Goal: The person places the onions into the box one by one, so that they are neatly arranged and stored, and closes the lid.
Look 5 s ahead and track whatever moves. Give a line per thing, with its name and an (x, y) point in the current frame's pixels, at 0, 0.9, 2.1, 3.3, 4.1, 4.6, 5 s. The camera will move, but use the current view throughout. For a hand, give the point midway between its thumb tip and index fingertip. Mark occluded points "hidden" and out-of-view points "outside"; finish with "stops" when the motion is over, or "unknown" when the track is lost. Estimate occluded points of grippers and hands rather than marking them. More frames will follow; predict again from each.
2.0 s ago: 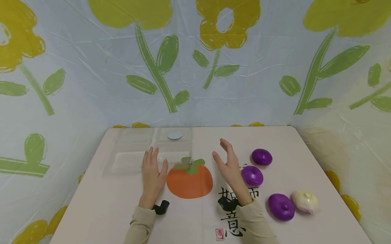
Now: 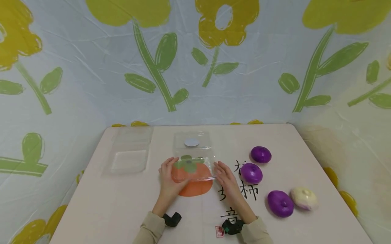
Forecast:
purple onion: (251, 174) (251, 174) (251, 174) (251, 174) (247, 167) (239, 158) (225, 153)
right hand: (219, 168) (225, 173) (260, 168) (254, 172) (249, 165) (240, 155) (226, 150)

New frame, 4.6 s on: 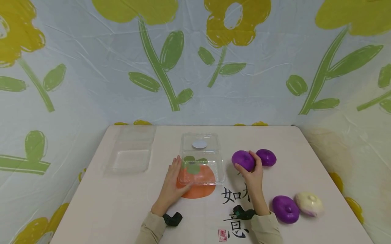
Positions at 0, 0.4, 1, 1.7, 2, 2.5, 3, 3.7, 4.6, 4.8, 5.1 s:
purple onion: (243, 161) (230, 155) (203, 159) (193, 166) stops
right hand: (245, 158) (231, 153) (201, 157) (192, 168) (192, 169) (192, 166) (192, 165) (216, 149) (265, 147) (269, 151) (268, 155)

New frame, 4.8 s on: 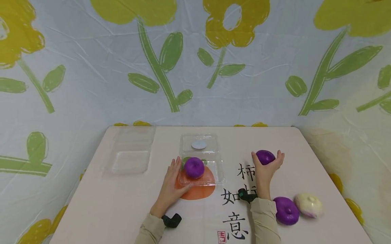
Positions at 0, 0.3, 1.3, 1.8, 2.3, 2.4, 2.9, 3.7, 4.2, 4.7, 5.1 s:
purple onion: (265, 158) (265, 159) (265, 159) (265, 159) (260, 153) (259, 152) (249, 149) (225, 158) (216, 166) (213, 171) (212, 172)
right hand: (269, 152) (268, 156) (269, 158) (269, 158) (264, 153) (263, 153) (253, 149) (227, 159) (217, 166) (213, 172) (213, 172)

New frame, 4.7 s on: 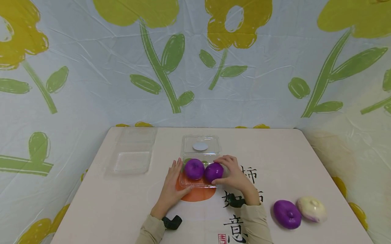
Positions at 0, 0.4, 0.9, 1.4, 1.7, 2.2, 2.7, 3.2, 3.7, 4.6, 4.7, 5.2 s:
right hand: (214, 173) (214, 174) (216, 167) (228, 157) (227, 156) (225, 157) (225, 156) (226, 156) (226, 156) (226, 155) (226, 155) (225, 158)

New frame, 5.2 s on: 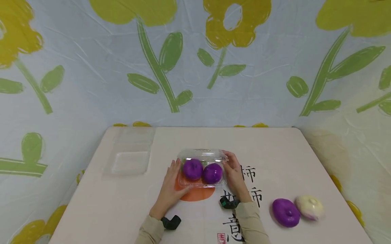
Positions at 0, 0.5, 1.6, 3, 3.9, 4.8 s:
left hand: (187, 175) (185, 174) (181, 175) (186, 187) stops
right hand: (224, 157) (224, 160) (226, 166) (221, 188) stops

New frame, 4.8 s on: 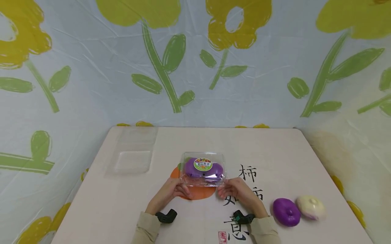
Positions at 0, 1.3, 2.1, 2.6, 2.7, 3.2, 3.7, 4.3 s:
clear plastic clamshell box with label: (203, 169) (204, 164) (203, 141) (202, 134) stops
purple onion: (194, 168) (196, 163) (195, 141) (194, 134) stops
purple onion: (214, 173) (215, 167) (212, 144) (210, 137) stops
left hand: (187, 187) (189, 168) (189, 143) (188, 136) (189, 135) (189, 135) (189, 134) (175, 129)
right hand: (223, 187) (219, 170) (216, 147) (214, 139) (215, 139) (215, 139) (215, 139) (222, 128)

